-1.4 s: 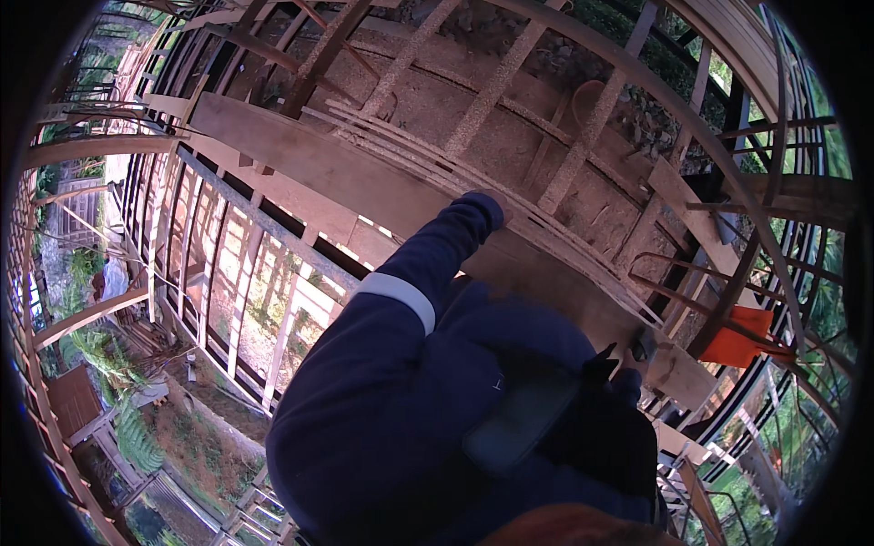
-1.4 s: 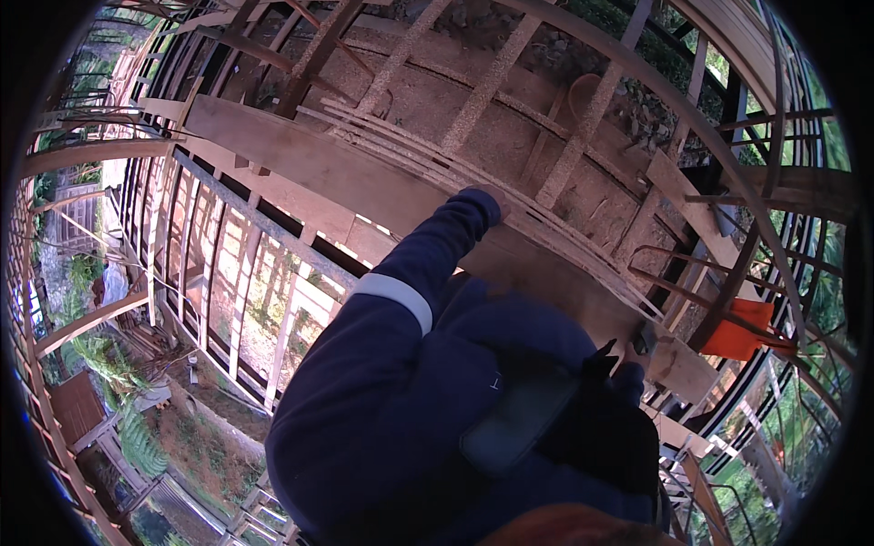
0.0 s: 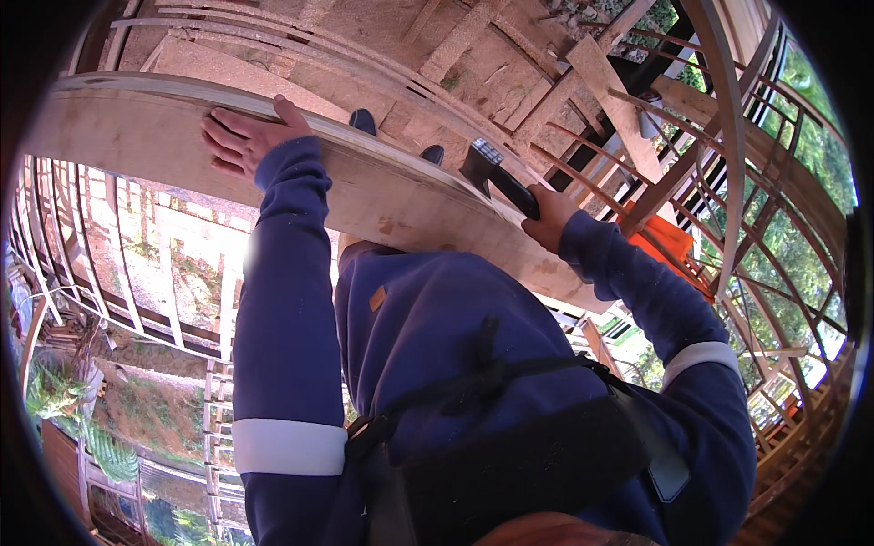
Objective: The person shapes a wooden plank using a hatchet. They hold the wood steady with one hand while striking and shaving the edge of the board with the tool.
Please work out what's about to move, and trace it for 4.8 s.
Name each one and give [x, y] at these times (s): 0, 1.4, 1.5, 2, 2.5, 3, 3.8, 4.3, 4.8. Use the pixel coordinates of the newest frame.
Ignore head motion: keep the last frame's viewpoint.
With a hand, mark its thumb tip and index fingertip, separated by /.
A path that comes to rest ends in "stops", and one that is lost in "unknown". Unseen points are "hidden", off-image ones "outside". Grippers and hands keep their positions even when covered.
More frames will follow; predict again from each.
black-handled hatchet: [497, 175] [671, 82] [755, 197] [739, 127] [593, 113] [527, 154] [677, 230] [726, 229] [746, 226]
right hand: [526, 216]/[526, 200] [568, 157]/[570, 146] [606, 166]/[610, 156] [599, 151]/[606, 130] [548, 203]/[554, 189] [545, 223]/[550, 211] [569, 225]/[581, 211] [579, 221]/[587, 214] [608, 215]/[619, 200]

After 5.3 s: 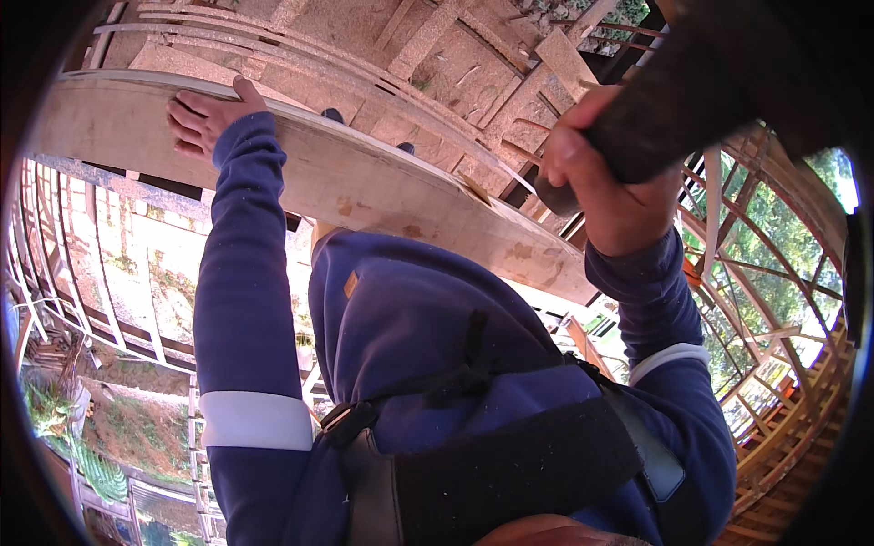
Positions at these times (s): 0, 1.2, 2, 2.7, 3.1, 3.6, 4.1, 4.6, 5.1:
black-handled hatchet: [690, 96] [585, 188] [509, 266] [463, 245] [468, 247] [455, 278] [451, 273] [510, 282] [496, 199]
long knotty wooden plank: [328, 175] [329, 174] [340, 174] [354, 146] [384, 144] [389, 141] [391, 156] [360, 185] [244, 176]
left hand: [239, 75]/[177, 92] [239, 74]/[177, 91] [230, 79]/[170, 89] [360, 87]/[336, 88] [371, 115]/[348, 93] [343, 128]/[329, 96] [327, 156]/[330, 103] [323, 202]/[340, 158] [338, 215]/[354, 181]
right hand: [560, 152]/[567, 141] [540, 222]/[547, 211] [502, 300]/[515, 295] [435, 268]/[449, 267] [438, 268]/[450, 264] [425, 287]/[430, 287] [425, 280]/[425, 281] [486, 294]/[500, 295] [481, 234]/[501, 220]

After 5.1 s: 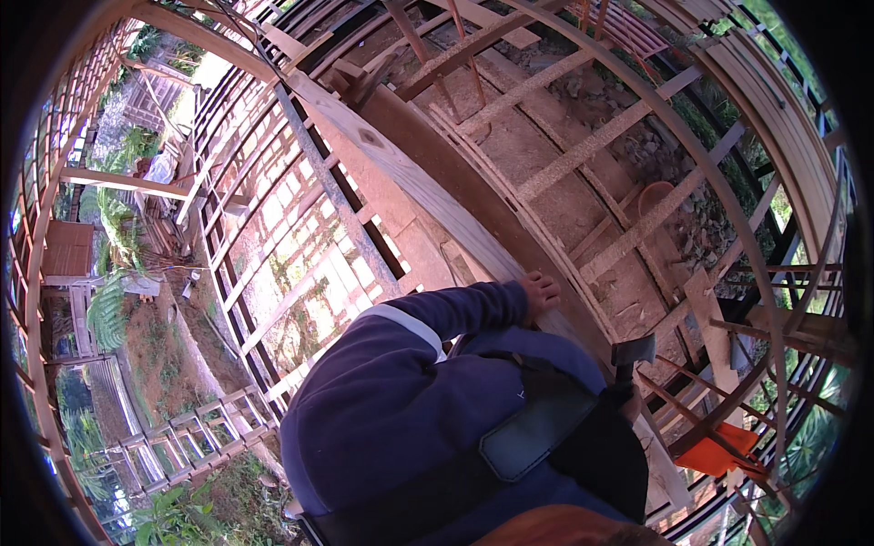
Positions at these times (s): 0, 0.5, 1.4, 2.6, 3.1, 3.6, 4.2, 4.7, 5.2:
black-handled hatchet: [627, 366] [624, 369] [626, 382] [577, 444] [599, 464] [572, 439] [633, 454] [622, 460] [629, 444]
long knotty wooden plank: [494, 259] [476, 242] [487, 246] [594, 377] [605, 361] [606, 362] [597, 353] [545, 273] [514, 248]
left hand: [532, 320]/[555, 302] [450, 262]/[491, 227] [469, 232]/[488, 223] [564, 356]/[607, 342] [574, 327]/[610, 315] [586, 350]/[622, 341] [564, 340]/[603, 317] [608, 390]/[628, 377] [604, 373]/[617, 364]
right hand: [608, 389]/[625, 385] [597, 392]/[616, 391] [601, 398]/[619, 401] [556, 438]/[557, 442] [573, 459]/[577, 463] [543, 446]/[552, 448] [606, 473]/[618, 472] [591, 464]/[597, 467] [596, 443]/[602, 444]

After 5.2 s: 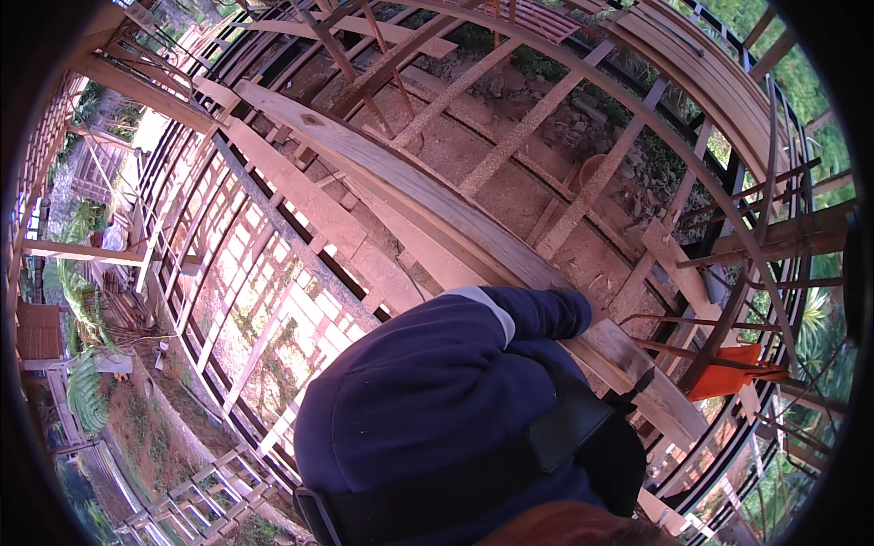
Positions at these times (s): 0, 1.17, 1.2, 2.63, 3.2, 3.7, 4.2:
black-handled hatchet: [638, 386] [637, 377] [636, 371] [632, 379] [625, 355] [639, 380] [593, 333]
long knotty wooden plank: [471, 225] [538, 262] [541, 263] [539, 265] [541, 259] [544, 265] [540, 260]
left hand: [590, 323]/[600, 311] [511, 259]/[532, 235] stops
right hand: [604, 395]/[611, 396] [620, 403]/[624, 404] [618, 397]/[621, 398] [615, 398]/[618, 395] [604, 380]/[608, 377] [619, 406]/[621, 406] [594, 370]/[602, 366]

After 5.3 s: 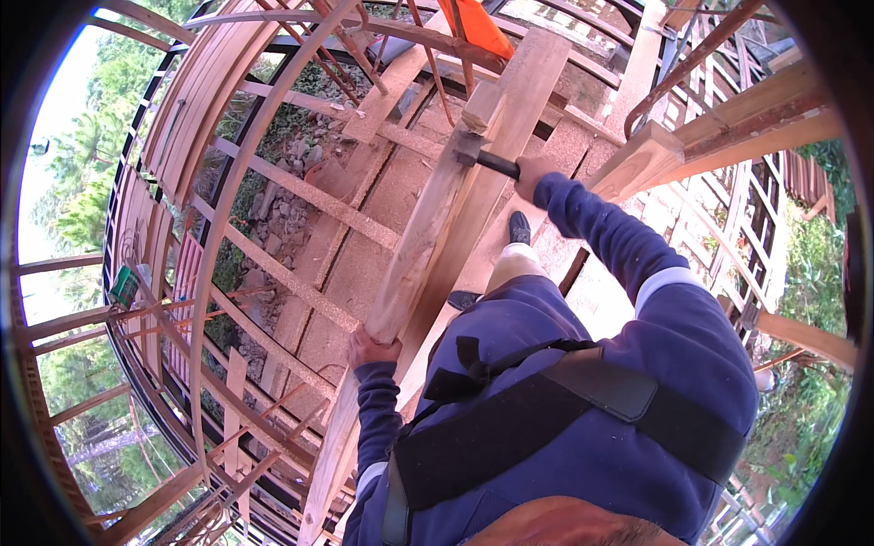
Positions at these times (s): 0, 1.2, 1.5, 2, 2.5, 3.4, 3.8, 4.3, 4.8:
black-handled hatchet: [489, 160] [494, 160] [447, 300] [505, 140] [506, 143] [466, 256] [435, 248] [503, 143] [477, 228]
right hand: [519, 180]/[517, 176] [521, 182]/[521, 178] [480, 246]/[476, 239] [522, 175]/[521, 169] [528, 171]/[526, 165] [495, 217]/[489, 209] [476, 231]/[472, 223] [522, 170]/[523, 161] [511, 193]/[506, 187]

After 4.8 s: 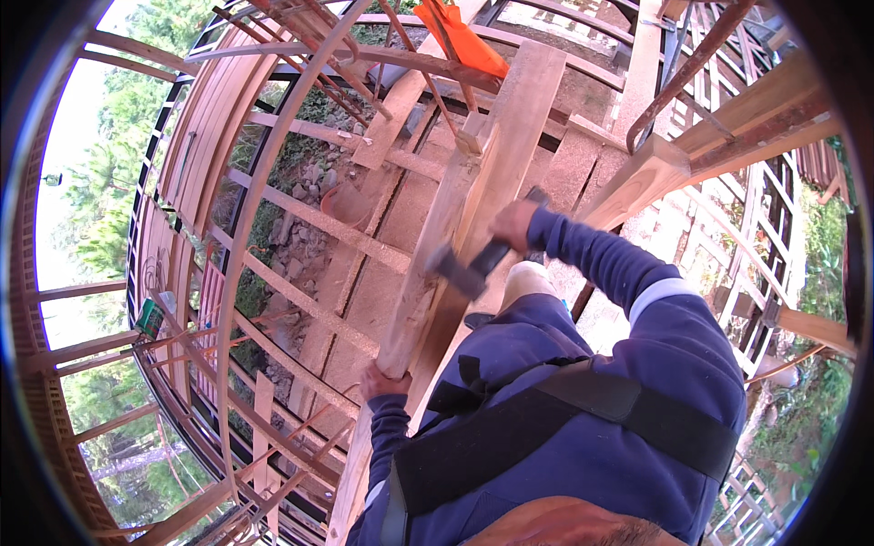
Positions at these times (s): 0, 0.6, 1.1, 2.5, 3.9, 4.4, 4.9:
black-handled hatchet: [479, 265] [542, 241] [600, 397] [518, 174] [465, 198] [474, 196] [450, 215]
long knotty wooden plank: [403, 334] [390, 325] [415, 274] [375, 403] [403, 340] stops
left hand: [402, 370]/[375, 359] [388, 365]/[367, 342] [424, 297]/[394, 273] [455, 386]/[456, 374] [379, 343]/[376, 345] [383, 346]/[379, 347] [418, 340]/[381, 340]
right hand: [511, 228]/[506, 221] [569, 263]/[570, 253] [577, 412]/[580, 413] [532, 215]/[535, 204] [504, 202]/[502, 197] [512, 192]/[511, 189] [491, 228]/[488, 220]

